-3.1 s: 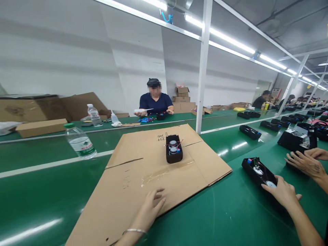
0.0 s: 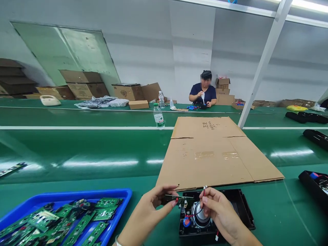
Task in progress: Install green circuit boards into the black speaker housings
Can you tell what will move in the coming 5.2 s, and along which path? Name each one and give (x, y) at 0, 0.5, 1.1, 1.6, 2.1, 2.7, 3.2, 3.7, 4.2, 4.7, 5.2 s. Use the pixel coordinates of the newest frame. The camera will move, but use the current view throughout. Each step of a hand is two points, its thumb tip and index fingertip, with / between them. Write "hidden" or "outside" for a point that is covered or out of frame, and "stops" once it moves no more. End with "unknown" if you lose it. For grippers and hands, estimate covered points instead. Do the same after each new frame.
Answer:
green circuit board: (177, 199) (182, 205) (192, 211) (197, 217) (172, 231) (195, 208) (197, 213) (197, 215) (200, 219) (195, 214) (198, 214)
left hand: (175, 201)/(178, 190) (182, 208)/(185, 194) (190, 218)/(198, 218) (190, 223)/(201, 227) (175, 243)/(181, 212) (197, 212)/(195, 202) (199, 219)/(203, 205) (199, 220)/(205, 210) (200, 224)/(209, 215) (199, 217)/(195, 213) (199, 220)/(200, 206)
right hand: (202, 197)/(200, 197) (198, 211)/(192, 215) (199, 216)/(201, 232) (193, 219)/(197, 237) (219, 208)/(209, 212) (217, 205)/(212, 209) (208, 213)/(206, 223) (208, 214)/(206, 219) (207, 217)/(205, 220) (214, 206)/(212, 209) (207, 215)/(206, 224)

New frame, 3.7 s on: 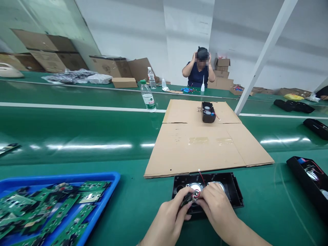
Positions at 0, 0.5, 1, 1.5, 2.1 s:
left hand: (190, 203)/(197, 193) (191, 206)/(201, 197) (190, 200)/(187, 196) (191, 202)/(191, 189) (191, 204)/(195, 192)
right hand: (199, 196)/(197, 200) (198, 198)/(197, 201) (206, 189)/(204, 191) (198, 198)/(197, 205) (201, 201)/(200, 212)

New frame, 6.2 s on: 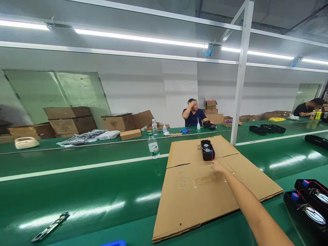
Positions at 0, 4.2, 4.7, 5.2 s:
green circuit board: (50, 227) hidden (164, 204) (188, 238)

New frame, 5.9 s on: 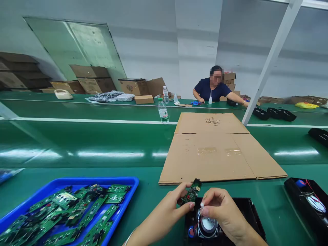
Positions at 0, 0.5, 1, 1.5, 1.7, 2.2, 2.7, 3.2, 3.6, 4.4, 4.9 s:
green circuit board: (191, 193) (189, 205) (188, 203) (188, 212) (188, 214) (191, 217) (211, 232) (206, 212) (203, 208) (208, 219) (204, 216)
left hand: (193, 204)/(196, 188) (194, 213)/(197, 207) (191, 192)/(193, 197) (199, 192)/(197, 206) (200, 198)/(198, 210) (197, 205)/(194, 211) (213, 231)/(215, 224) (206, 207)/(204, 202) (203, 204)/(202, 199) (207, 225)/(215, 214) (205, 220)/(213, 216)
right hand: (199, 211)/(203, 208) (199, 200)/(198, 208) (200, 204)/(198, 213) (200, 209)/(194, 216) (198, 212)/(192, 215) (202, 208)/(195, 209) (245, 245)/outside (222, 210)/(218, 206) (220, 205)/(212, 208) (215, 212)/(213, 223) (213, 217)/(213, 221)

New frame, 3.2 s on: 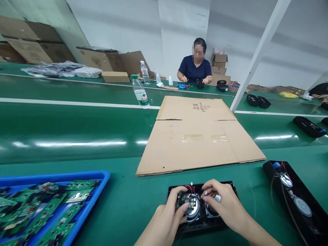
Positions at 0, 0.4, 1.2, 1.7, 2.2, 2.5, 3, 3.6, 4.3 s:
green circuit board: (188, 202) (185, 198) (190, 208) (186, 206) (181, 201) (182, 201) (183, 202) (184, 203) (189, 205)
left hand: (188, 198)/(187, 191) (184, 195)/(185, 188) (188, 215)/(198, 201) (186, 210)/(196, 204) (184, 203)/(185, 197) (185, 203)/(186, 194) (186, 203)/(186, 196) (187, 202)/(188, 198) (187, 207)/(196, 199)
right hand: (205, 197)/(201, 194) (203, 192)/(196, 195) (198, 200)/(195, 210) (196, 204)/(196, 208) (199, 197)/(190, 195) (196, 207)/(192, 212) (205, 194)/(204, 203) (197, 203)/(194, 212) (197, 206)/(196, 210)

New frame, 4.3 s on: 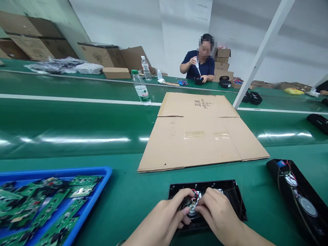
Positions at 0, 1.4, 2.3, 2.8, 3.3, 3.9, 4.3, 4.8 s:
black speaker housing: (207, 204) (218, 209) (309, 172) outside outside hidden hidden hidden
green circuit board: (191, 204) (197, 214) hidden hidden hidden hidden hidden hidden
green circuit board: hidden hidden hidden hidden hidden (45, 196) (42, 198) (149, 156)
left hand: (188, 206)/(198, 198) (171, 168)/(171, 166) unknown
right hand: (199, 204)/(198, 208) outside/(223, 193) (304, 170)/(315, 165) (204, 178)/(208, 161) (187, 159)/(191, 147) (190, 156)/(193, 144) (190, 156)/(192, 146) (188, 159)/(190, 148)

